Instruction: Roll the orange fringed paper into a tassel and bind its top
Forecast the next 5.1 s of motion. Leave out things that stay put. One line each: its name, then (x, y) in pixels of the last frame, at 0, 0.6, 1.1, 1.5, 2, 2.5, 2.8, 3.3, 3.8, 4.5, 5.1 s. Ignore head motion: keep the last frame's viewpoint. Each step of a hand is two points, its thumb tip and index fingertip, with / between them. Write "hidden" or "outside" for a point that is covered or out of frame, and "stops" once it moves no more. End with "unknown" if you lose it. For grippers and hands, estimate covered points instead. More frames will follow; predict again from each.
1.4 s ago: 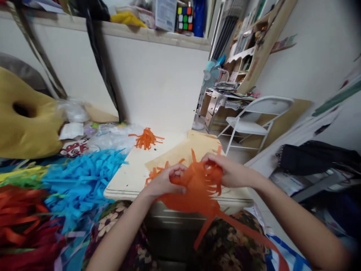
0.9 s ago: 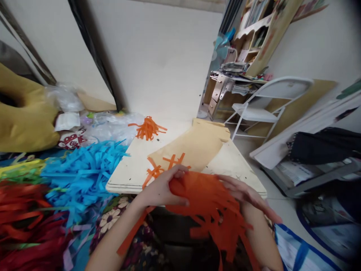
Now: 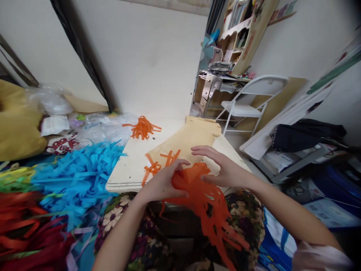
orange fringed paper sheet: (197, 188) (192, 191) (191, 203) (190, 205) (188, 211) (185, 210) (187, 206) (187, 211) (185, 207) (187, 208) (198, 188)
left hand: (186, 193)/(188, 165) (184, 183)/(188, 164) (175, 175)/(181, 166) (174, 174)/(178, 166) (179, 176)/(184, 164) (177, 171)/(180, 161) (176, 171)/(178, 160) (177, 173)/(179, 162) (179, 170)/(180, 161) (181, 170)/(182, 162) (173, 167)/(179, 157)
right hand: (202, 177)/(192, 158) (200, 182)/(196, 178) (203, 186)/(204, 186) (214, 176)/(213, 178) (212, 158)/(211, 161) (194, 182)/(186, 184) (204, 169)/(205, 178) (222, 159)/(222, 163) (200, 183)/(187, 186) (236, 268)/(200, 259) (239, 181)/(233, 181)

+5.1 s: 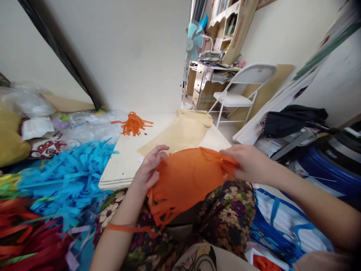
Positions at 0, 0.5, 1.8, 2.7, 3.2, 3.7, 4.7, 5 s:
orange fringed paper sheet: (189, 177) (201, 160) (187, 147) (187, 141) (188, 143) (190, 156) (187, 156) (186, 156)
left hand: (163, 159)/(169, 149) (186, 192)/(207, 166) (162, 173)/(165, 148) (124, 127)/(137, 132) (201, 166)/(194, 147) (193, 172)/(190, 170) (183, 153)/(178, 162) (180, 151)/(176, 161)
right hand: (228, 166)/(223, 167) (202, 124)/(206, 125) (221, 142)/(221, 142) (222, 148)/(220, 146) (221, 148)/(212, 142) unknown

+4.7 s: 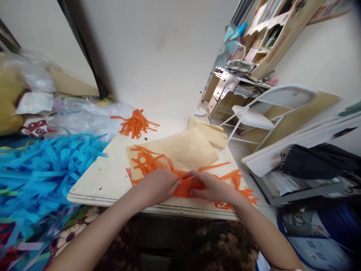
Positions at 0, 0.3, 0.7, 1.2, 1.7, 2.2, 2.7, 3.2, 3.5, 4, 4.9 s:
orange fringed paper sheet: (184, 184) (184, 184) (188, 185) (187, 183) (187, 182) (186, 182) (193, 183) (188, 183) (188, 184) (183, 185) (193, 201)
left hand: (180, 181)/(172, 190) (178, 177)/(170, 187) (176, 174)/(169, 183) (177, 172)/(165, 179) (177, 170)/(163, 176) (178, 170)/(165, 171) (186, 172)/(186, 174) (183, 189)/(180, 182) (181, 191)/(181, 181) (179, 190)/(179, 180) (182, 215)/(189, 206)
right hand: (193, 191)/(184, 179) (197, 190)/(193, 188) (202, 182)/(206, 190) (200, 183)/(207, 190) (200, 176)/(208, 189) (200, 180)/(207, 189) (202, 176)/(201, 176) (198, 186)/(199, 186) (205, 191)/(197, 186) (171, 217)/(185, 177) (199, 219)/(205, 196)

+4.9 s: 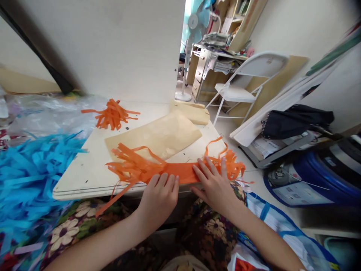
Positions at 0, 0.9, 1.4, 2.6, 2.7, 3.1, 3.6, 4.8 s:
orange fringed paper sheet: (182, 172) (186, 169) (186, 169) (179, 168) (177, 166) (180, 168) (182, 168) (184, 173)
left hand: (172, 185)/(178, 177) (173, 164)/(167, 170) (172, 166)/(166, 171) (170, 171)/(172, 171) (171, 171)/(173, 171) (170, 173)/(172, 173) (171, 172)/(172, 175) (178, 177)/(177, 179)
right hand: (189, 185)/(193, 166) (197, 166)/(202, 171) (198, 164)/(207, 165) (184, 181)/(184, 162) (170, 193)/(177, 164) (181, 187)/(191, 162) (185, 182)/(194, 162) (188, 178)/(186, 178)

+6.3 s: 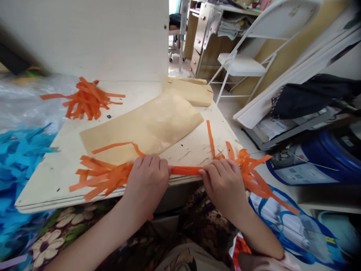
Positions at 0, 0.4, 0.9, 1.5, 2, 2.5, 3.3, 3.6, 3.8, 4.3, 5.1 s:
left hand: (168, 165)/(161, 170) (169, 164)/(159, 170) (167, 164)/(160, 170) (168, 163)/(160, 169) (169, 160)/(169, 163) (170, 166)/(172, 166) (170, 181)/(175, 168) (170, 178)/(173, 177) (173, 179)/(174, 181) (165, 173)/(165, 176) (169, 166)/(163, 172)
right hand: (201, 168)/(205, 173) (198, 166)/(207, 169) (201, 162)/(210, 168) (201, 161)/(209, 167) (198, 167)/(196, 166) (191, 174)/(189, 161) (192, 180)/(201, 159) (199, 176)/(199, 161) (192, 179)/(188, 170) (197, 170)/(197, 173) (187, 169)/(188, 173)

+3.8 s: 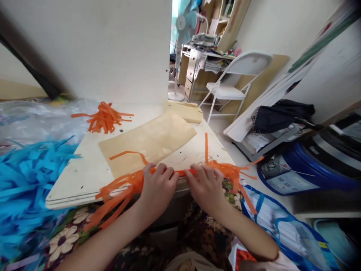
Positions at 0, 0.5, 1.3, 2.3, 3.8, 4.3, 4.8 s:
left hand: (175, 177)/(175, 179) (168, 173)/(168, 176) (171, 168)/(167, 172) (170, 167)/(165, 174) (174, 183)/(174, 174) stops
right hand: (189, 177)/(186, 170) (193, 171)/(193, 173) (185, 170)/(186, 174) (196, 166)/(201, 169) (189, 178)/(183, 165) (198, 176)/(191, 164) (202, 176)/(195, 163)

